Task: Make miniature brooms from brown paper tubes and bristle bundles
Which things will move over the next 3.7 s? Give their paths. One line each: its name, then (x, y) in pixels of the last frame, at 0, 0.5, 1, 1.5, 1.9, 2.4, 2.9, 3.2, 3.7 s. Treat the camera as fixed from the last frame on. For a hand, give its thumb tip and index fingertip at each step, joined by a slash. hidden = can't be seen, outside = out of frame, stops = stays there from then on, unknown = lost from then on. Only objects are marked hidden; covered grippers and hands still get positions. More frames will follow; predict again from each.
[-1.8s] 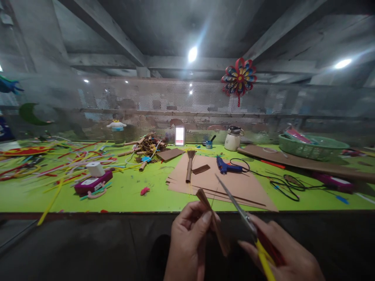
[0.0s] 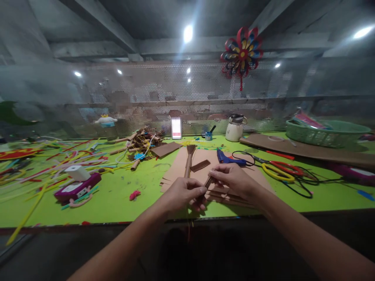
pleated brown paper piece: (207, 185) (210, 163) (215, 164) (217, 161) (215, 164) (218, 175) (219, 173) (226, 169) (226, 167)
left hand: (210, 188)/(208, 197) (212, 167)/(210, 172) (220, 167)/(214, 171) (222, 161)/(216, 167) (216, 162)/(212, 167) (216, 160)/(216, 167) (224, 178)/(222, 178) (222, 172)/(218, 174) (223, 166)/(220, 173)
right hand: (209, 174)/(213, 180) (213, 161)/(212, 162) (218, 166)/(216, 165) (222, 162)/(221, 167) (216, 167)/(216, 168) (221, 172)/(218, 176) (224, 172)/(225, 175) (235, 172)/(232, 163) (225, 173)/(224, 169)

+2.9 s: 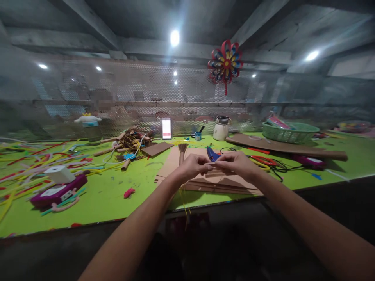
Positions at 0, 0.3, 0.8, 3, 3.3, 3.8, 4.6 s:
scissors with yellow and red handles: (261, 162) (261, 162) (261, 162) (272, 209) (266, 222) (264, 225) (259, 225)
pleated brown paper piece: (212, 165) (217, 162) (217, 160) (226, 152) (242, 173) (246, 174) (240, 177)
left hand: (216, 169)/(213, 170) (214, 164)/(210, 167) (215, 159)/(212, 165) (221, 145)/(219, 150) (234, 165)/(234, 171) (235, 166)/(238, 172) (230, 168)/(232, 176)
right hand: (216, 163)/(216, 167) (225, 162)/(222, 156) (217, 164)/(215, 161) (264, 201)/(250, 195) (254, 222)/(240, 204) (250, 224)/(238, 210) (246, 224)/(235, 214)

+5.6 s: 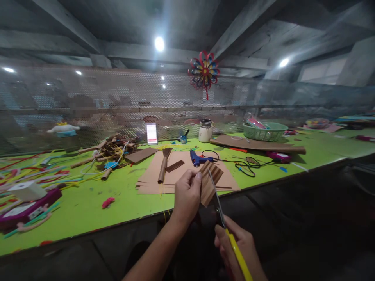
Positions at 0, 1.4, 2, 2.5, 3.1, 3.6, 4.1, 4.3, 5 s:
scissors with yellow and red handles: (224, 223) (227, 224) (227, 230) (226, 229) (226, 230) (244, 183) (232, 165) (233, 166) (236, 169)
pleated brown paper piece: (209, 182) (215, 197) (215, 199) (214, 200) (212, 200) (192, 178) (198, 176) stops
pleated brown paper piece: (175, 165) (175, 165) (175, 165) (175, 165) (175, 165) (175, 165) (179, 163) (180, 165) (190, 167)
left hand: (202, 174)/(203, 181) (208, 186)/(208, 194) (208, 186)/(209, 195) (207, 188)/(207, 198) (205, 189)/(206, 197) (195, 173)/(195, 177) (180, 161)/(178, 162) (180, 167)/(176, 166) (195, 170)/(190, 173)
right hand: (214, 224)/(211, 217) (217, 222)/(210, 219) (216, 224)/(209, 219) (215, 226)/(208, 219) (214, 229)/(207, 225) (235, 182)/(238, 177) (232, 166)/(233, 162) (233, 167)/(234, 163) (197, 165)/(196, 169)

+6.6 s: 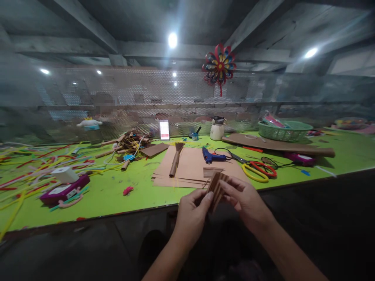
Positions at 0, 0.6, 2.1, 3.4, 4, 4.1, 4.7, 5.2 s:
pleated brown paper piece: (216, 190) (217, 195) (219, 196) (217, 199) (219, 202) (219, 201) (222, 202) (217, 204)
left hand: (215, 195)/(219, 198) (215, 191)/(214, 190) (213, 192)/(209, 209) (211, 188)/(212, 197) (210, 191)/(203, 203) (210, 192)/(202, 204) (216, 198)/(217, 212) (208, 192)/(204, 204)
right hand: (220, 186)/(216, 186) (220, 195)/(216, 200) (227, 187)/(220, 190) (219, 207)/(218, 214) (219, 206)/(218, 214) (219, 206)/(216, 211) (218, 206)/(215, 211) (219, 209)/(217, 217)

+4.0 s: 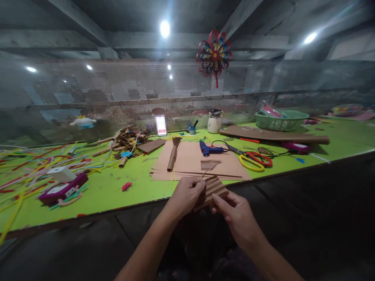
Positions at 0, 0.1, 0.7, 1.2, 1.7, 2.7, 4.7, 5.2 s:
scissors with yellow and red handles: (249, 158) (249, 158) (249, 158) (249, 158) (249, 158) (249, 158) (276, 153) (230, 218)
pleated brown paper piece: (212, 192) (212, 192) (214, 193) (209, 195) (208, 196) (206, 193) (184, 171) (206, 175)
left hand: (206, 183)/(199, 195) (206, 183)/(199, 195) (211, 189)/(213, 202) (204, 184)/(201, 196) (205, 183)/(198, 193) (204, 189)/(213, 180) (180, 178)/(183, 168) (199, 187)/(203, 173)
right hand: (214, 197)/(214, 204) (215, 197)/(212, 201) (214, 196)/(211, 202) (214, 200)/(213, 207) (215, 202)/(212, 208) (214, 212)/(207, 218) (263, 159)/(266, 168) (218, 221)/(213, 208)

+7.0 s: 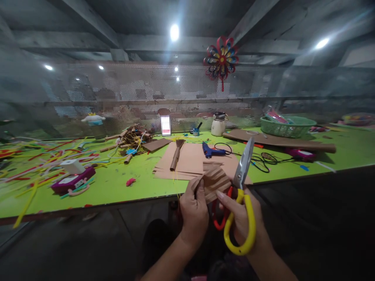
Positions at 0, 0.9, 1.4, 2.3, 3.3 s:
scissors with yellow and red handles: (238, 197) (214, 216) (214, 219) stops
pleated brown paper piece: (213, 183) (203, 174) (205, 176) (207, 176) (208, 176)
left hand: (202, 184)/(206, 178) (194, 176)/(195, 173) (197, 178)/(197, 174) (199, 179)/(200, 175) (199, 179)/(200, 174)
right hand: (220, 192)/(227, 177) (211, 220)/(201, 212) (210, 220)/(206, 211) (206, 223)/(201, 208) (213, 221)/(202, 215)

